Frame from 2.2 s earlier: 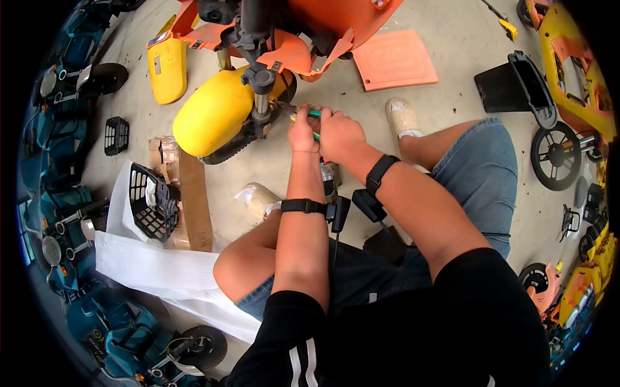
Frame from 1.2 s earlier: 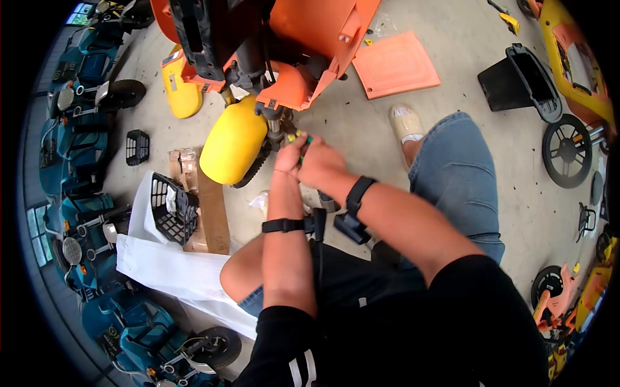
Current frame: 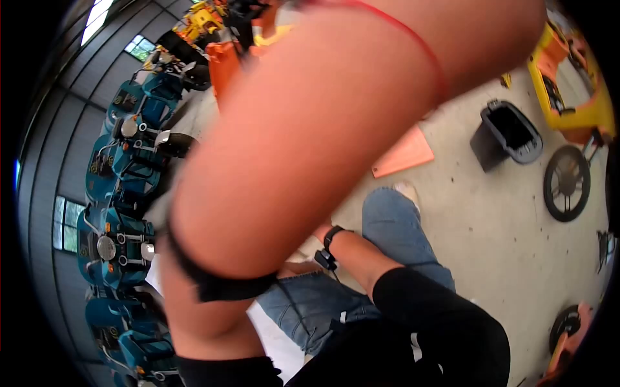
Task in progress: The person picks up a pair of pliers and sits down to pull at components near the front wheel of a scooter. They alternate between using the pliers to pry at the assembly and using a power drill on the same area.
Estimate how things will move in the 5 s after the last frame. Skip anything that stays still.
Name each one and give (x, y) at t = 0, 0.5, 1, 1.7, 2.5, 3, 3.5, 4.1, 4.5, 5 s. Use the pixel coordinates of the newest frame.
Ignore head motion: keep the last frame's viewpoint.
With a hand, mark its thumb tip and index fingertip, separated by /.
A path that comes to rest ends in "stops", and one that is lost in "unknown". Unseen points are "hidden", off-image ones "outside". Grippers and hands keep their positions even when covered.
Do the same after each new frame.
green and yellow pliers: hidden (298, 207) (303, 204) (311, 200) (304, 205) (296, 224) (294, 218) stops
orange scooter with yellow front fender: (232, 63) (287, 141) (294, 140) (301, 139) (303, 153) (274, 164) stops
left hand: (483, 90)/(464, 88) (272, 132)/(267, 124) (316, 181)/(308, 166) (245, 192)/(235, 178) (226, 195)/(215, 178) (220, 222)/(218, 216) (260, 219)/(259, 216) (268, 220)/(269, 219) (270, 219)/(271, 216) (273, 218)/(275, 216)
right hand: (304, 225)/(314, 212) (307, 218)/(315, 205) (324, 210)/(325, 200) (324, 199)/(324, 193) (321, 214)/(323, 201) (298, 239)/(314, 223) (294, 234)/(309, 225) (296, 232)/(310, 222) (292, 232)/(303, 226) (297, 230)/(301, 228)

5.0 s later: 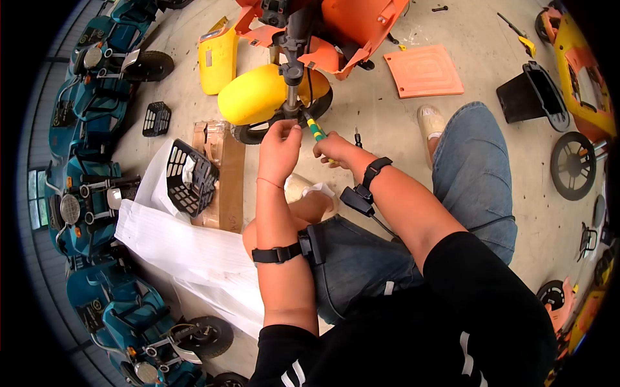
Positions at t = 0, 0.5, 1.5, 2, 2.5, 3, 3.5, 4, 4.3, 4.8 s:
green and yellow pliers: (317, 132) (322, 132) (324, 138) (328, 127) (321, 136) (331, 126) (331, 126) (328, 117) (329, 132) (339, 125)
left hand: (297, 127)/(296, 126) (317, 123)/(317, 133) (327, 123)/(329, 127) (324, 111)/(329, 118) (322, 128)/(318, 137) (327, 110)/(330, 114) (333, 114)/(339, 118) (321, 104)/(327, 105) (329, 119)/(328, 127) (338, 114)/(341, 113)
right hand: (319, 149)/(322, 146) (325, 149)/(335, 137) (328, 156)/(337, 149) (342, 145)/(351, 128) (326, 160)/(325, 159) (341, 134)/(343, 127) (344, 144)/(345, 141) (341, 117)/(340, 106) (333, 150)/(336, 152) (352, 140)/(357, 129)

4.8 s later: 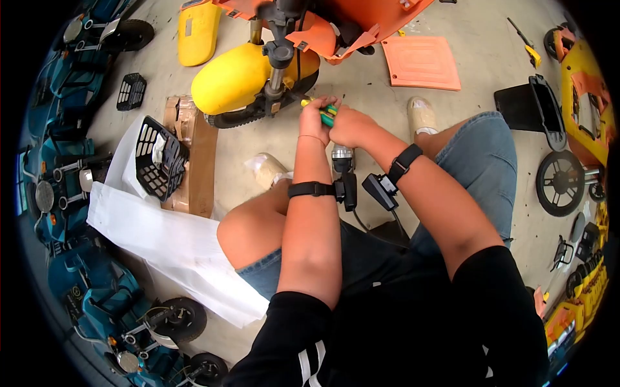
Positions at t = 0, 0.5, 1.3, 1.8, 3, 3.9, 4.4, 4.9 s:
green and yellow pliers: (323, 112) (305, 122) (305, 119) (319, 113) (320, 104) (313, 89) (307, 91) (324, 114)
left hand: (323, 99)/(326, 99) (310, 118)/(316, 110) (308, 120)/(317, 105) (321, 111)/(318, 100) (323, 102)/(320, 92) (314, 89)/(321, 75) (300, 78)/(319, 77) (315, 87)/(313, 94)
right hand: (336, 132)/(343, 119) (304, 141)/(328, 122) (310, 149)/(330, 113) (326, 135)/(336, 108) (333, 118)/(335, 93) (339, 105)/(315, 78) (331, 105)/(320, 79) (313, 116)/(315, 131)

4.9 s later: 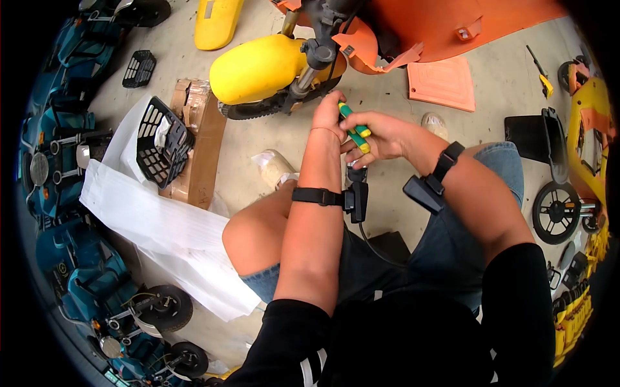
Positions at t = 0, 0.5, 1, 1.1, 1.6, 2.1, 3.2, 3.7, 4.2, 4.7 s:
green and yellow pliers: (351, 123) (343, 113) (342, 106) (344, 107) (351, 132) (342, 122) (313, 124) (313, 127) (331, 125) (346, 98)
orange scooter with yellow front fender: (331, 29) (331, 29) (331, 29) (331, 29) (331, 29) (331, 29) (331, 29) (331, 29) (338, 29) (348, 31)
left hand: (342, 93)/(340, 99) (338, 90)/(338, 100) (335, 91)/(338, 88) (342, 91)/(345, 89) (349, 112)/(345, 114) (344, 97)/(329, 106) (325, 125)/(303, 122) (322, 121)/(307, 120) (334, 110)/(333, 115) (338, 88)/(351, 83)
right hand: (342, 125)/(340, 139) (344, 132)/(355, 130) (354, 124)/(363, 105) (360, 129)/(366, 111) (362, 151)/(359, 147) (351, 131)/(340, 133) (301, 137)/(291, 134) (302, 139)/(294, 138) (327, 141)/(324, 145) (337, 96)/(355, 98)

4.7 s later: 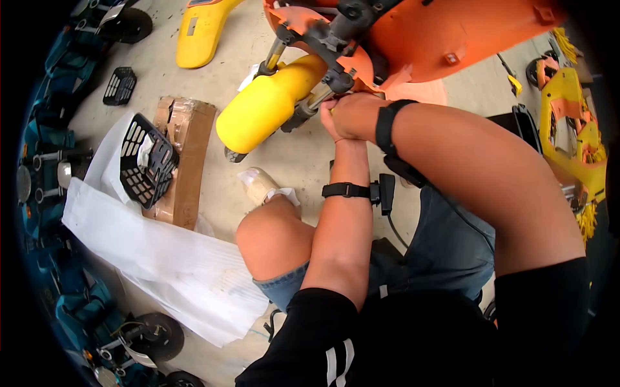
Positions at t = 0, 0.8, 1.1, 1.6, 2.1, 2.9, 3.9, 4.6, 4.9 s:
green and yellow pliers: (334, 109) (338, 122) (335, 102) (328, 126) (311, 132) (332, 125) (326, 138) (323, 136) (324, 129)
orange scooter with yellow front fender: (339, 46) (349, 51) (335, 45) (325, 46) (291, 52) (299, 47) (295, 48) stops
left hand: (329, 100)/(340, 95) (341, 129)/(340, 134) (336, 141)/(321, 148) (285, 128)/(255, 99) (243, 110)/(227, 82) (245, 108)/(229, 78) stops
right hand: (325, 108)/(341, 110) (348, 149)/(353, 132) (356, 122)/(349, 108) (321, 152)/(337, 146) (312, 158)/(321, 149) (331, 143)/(325, 148) (332, 155)/(319, 156) (327, 150)/(317, 149) (327, 143)/(310, 130)

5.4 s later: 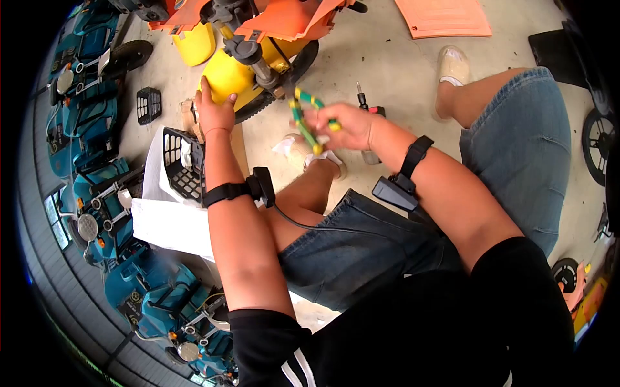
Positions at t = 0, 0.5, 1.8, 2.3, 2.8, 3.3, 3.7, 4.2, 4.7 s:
green and yellow pliers: (307, 113) (300, 113) (289, 108) (313, 89) (326, 79) (295, 106) (302, 107) (292, 102) (298, 100)
left hand: (234, 96)/(204, 77) (234, 95)/(205, 77) (231, 97)/(202, 79) (230, 101)/(202, 83) (230, 99)/(202, 79) (231, 99)/(203, 80) (231, 99)/(202, 80) (231, 99)/(202, 82) (274, 100)/(278, 111)
right hand: (317, 125)/(300, 122) (317, 133)/(291, 119) (292, 122)/(277, 103) (320, 101)/(312, 98) (337, 91)/(332, 91) (304, 122)/(283, 107) (318, 124)/(290, 112) (296, 119)/(281, 107) (296, 116)/(287, 113)

